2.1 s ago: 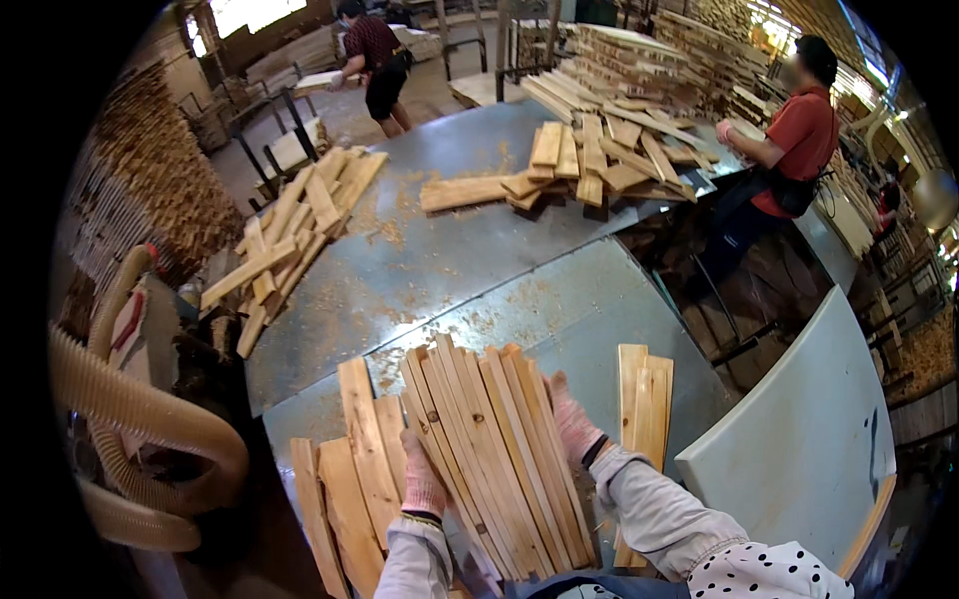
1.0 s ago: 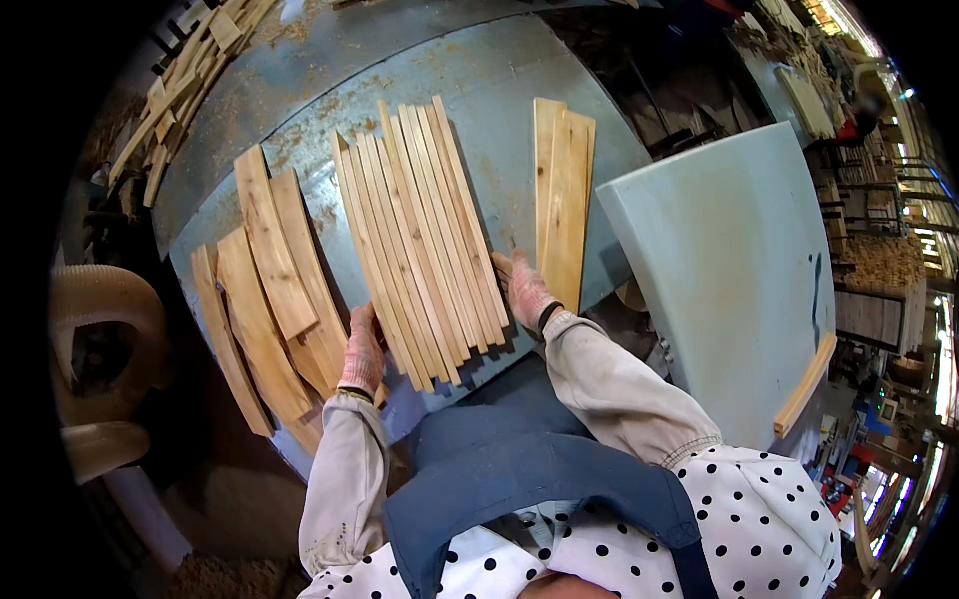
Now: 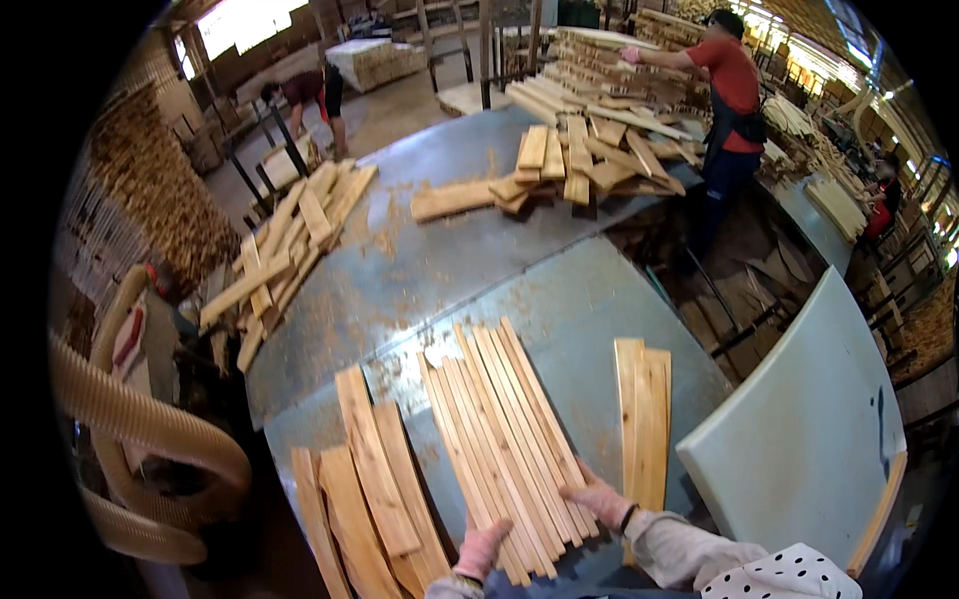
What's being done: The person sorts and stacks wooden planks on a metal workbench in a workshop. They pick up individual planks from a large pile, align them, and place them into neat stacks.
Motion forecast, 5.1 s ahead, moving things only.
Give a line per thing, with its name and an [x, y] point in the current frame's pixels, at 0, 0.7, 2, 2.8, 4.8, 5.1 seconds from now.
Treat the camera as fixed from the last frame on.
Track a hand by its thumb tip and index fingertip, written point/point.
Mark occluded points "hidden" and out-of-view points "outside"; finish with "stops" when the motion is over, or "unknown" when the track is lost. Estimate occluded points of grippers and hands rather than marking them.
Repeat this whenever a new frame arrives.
thick bundle of aligned wooden planks: [503, 446] [424, 303] [403, 218] stops
small stack of wooden planks: [644, 427] [644, 427] [644, 427] [598, 450] hidden hidden
golden-brown wooden plank: hidden [593, 165] hidden hidden [626, 174] [589, 202]
pale wooden plank: [532, 147] [532, 147] [532, 147] [532, 147] [532, 147] [510, 173]
reddish-brown wooden plank: hidden hidden hidden hidden [537, 174] [519, 205]
wide honey-colored wooden plank: [457, 198] [457, 198] [457, 198] [457, 198] [457, 198] [501, 170]
light knotty wooden plank: [553, 154] [553, 154] [553, 154] [553, 154] [553, 154] [532, 178]
left hand: [507, 524]/[481, 503] [416, 355]/[399, 346] [320, 514]/[325, 502] [591, 517]/[603, 518] [517, 183]/[504, 178] [520, 235]/[505, 228]
right hand: [560, 492]/[573, 460] [472, 321]/[487, 309] [512, 473]/[517, 455] [599, 521]/[630, 490] [615, 175]/[608, 195] [576, 212]/[571, 225]

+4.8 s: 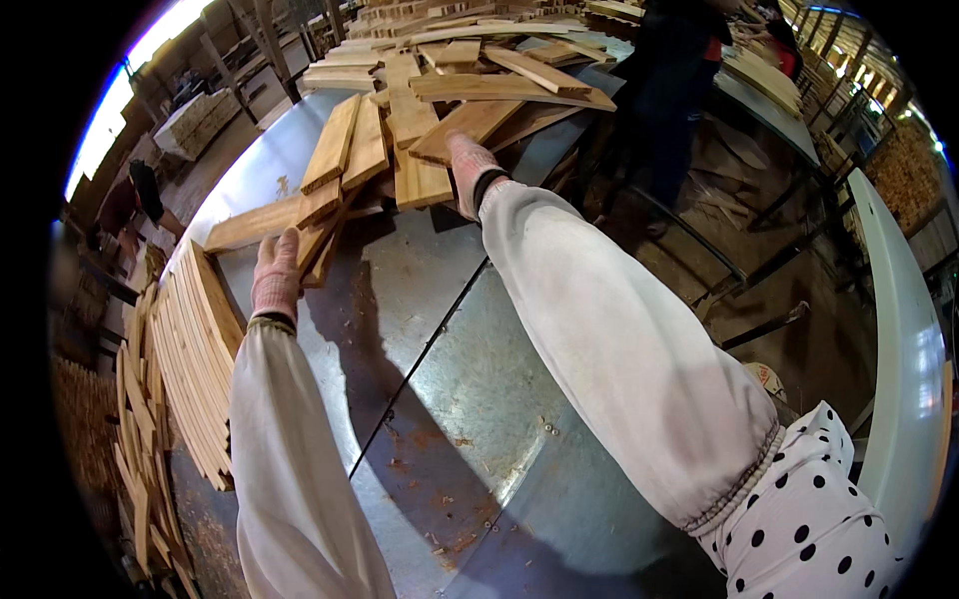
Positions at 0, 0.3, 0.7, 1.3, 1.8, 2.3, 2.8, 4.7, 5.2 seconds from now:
golden-brown wooden plank: [472, 123] [425, 209] [507, 389] outside [719, 538] stops
long yellowish wooden plank: [409, 112] [366, 153] [440, 345] outside outside outside outside outside outside
pale wooden plank: [331, 142] [272, 215] [244, 407] [369, 585] [369, 585] [382, 553] [308, 498] outside outside
reddish-brown wooden plank: [319, 199] [300, 284] [310, 482] [367, 545] [367, 545] [399, 527] [358, 484] outside outside
wide honey-colored wooden plank: [258, 225] [242, 259] [230, 339] [361, 476] stops
light knotty wooden plank: [366, 142] [312, 202] [337, 388] [620, 511] [620, 511] [620, 511] [620, 511] [620, 511] [617, 526]
left hand: [289, 237]/[274, 236] [326, 346]/[301, 338] outside outside outside outside/[258, 541] [386, 581]/[288, 538] outside outside
right hand: [452, 132]/[454, 171] [405, 239]/[410, 258] [499, 499]/[486, 496] outside outside outside outside outside [688, 598]/[705, 560]

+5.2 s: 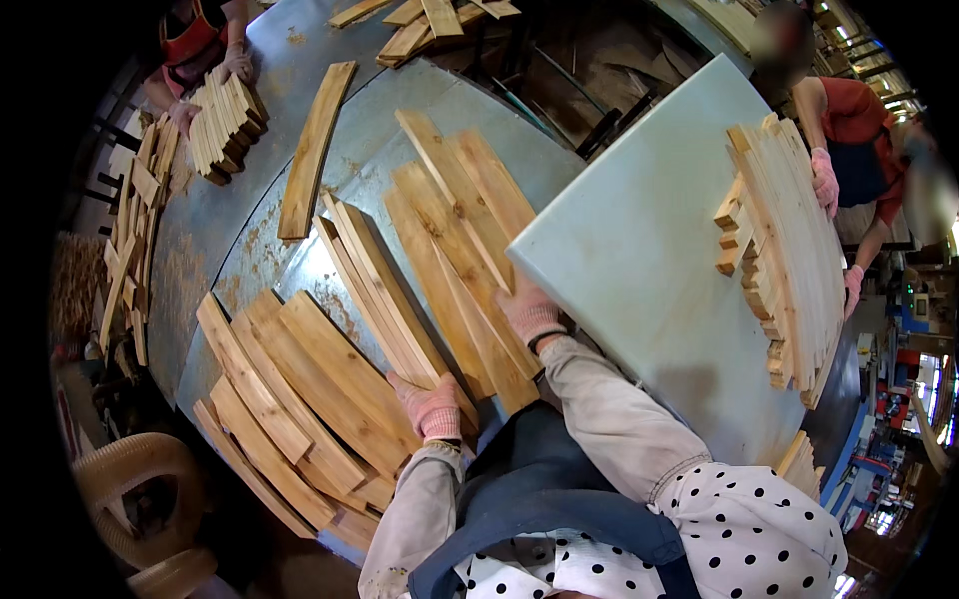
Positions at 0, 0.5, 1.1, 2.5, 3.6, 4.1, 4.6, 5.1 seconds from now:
golden-brown wooden plank: [498, 187] [498, 187] [498, 187] [498, 187] [498, 187] [498, 187] [477, 198] [382, 258]
long yellowish wooden plank: [402, 299] [392, 310] [376, 325] [365, 309] [380, 308] [392, 303] [386, 320] [401, 323]
pale wooden plank: [364, 304] [363, 319] [353, 327] [348, 317] [358, 312] [369, 307] [356, 315] [377, 330]
reddish-brown wooden plank: [381, 302] [376, 312] [365, 324] [359, 317] [370, 313] [380, 309] [373, 324] [391, 334]
light knotty wooden plank: [457, 202] [450, 316] [398, 312] [384, 310] [396, 305] [406, 306] [400, 321] [412, 323]
broad tan wooden plank: [450, 255] [450, 255] [443, 258] [311, 359] [278, 424] stops
pair of wooden planks: [450, 299] [450, 299] [450, 299] [450, 299] [502, 249] [438, 305] [425, 325] [425, 325]
left hand: [450, 375]/[386, 372] [445, 388]/[386, 383] [455, 387]/[386, 382] [447, 369]/[412, 365] [459, 384]/[392, 375] [463, 379]/[396, 371] [414, 364]/[360, 353] [323, 233]/[292, 209]
right hand: [498, 288]/[518, 257] [513, 415]/[523, 377] [454, 367]/[466, 313] [347, 427]/[338, 386] [531, 306]/[526, 284] [489, 400]/[486, 362] [504, 294]/[524, 275] [470, 328]/[466, 340]

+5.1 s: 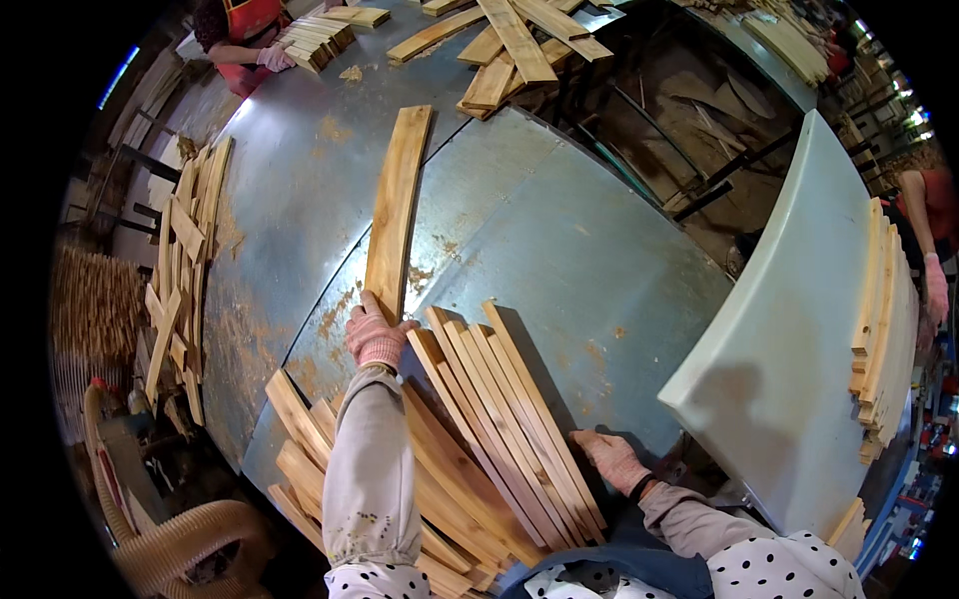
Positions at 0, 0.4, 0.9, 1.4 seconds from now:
wide honey-colored wooden plank: [396, 210] [338, 293] [445, 493] [586, 406]
left hand: [403, 324]/[362, 295] [322, 376]/[370, 353] [439, 549]/[498, 514] [473, 544]/[444, 536]
right hand: [582, 435]/[573, 441] [590, 408]/[585, 391] [485, 458]/[461, 434] [592, 438]/[606, 408]

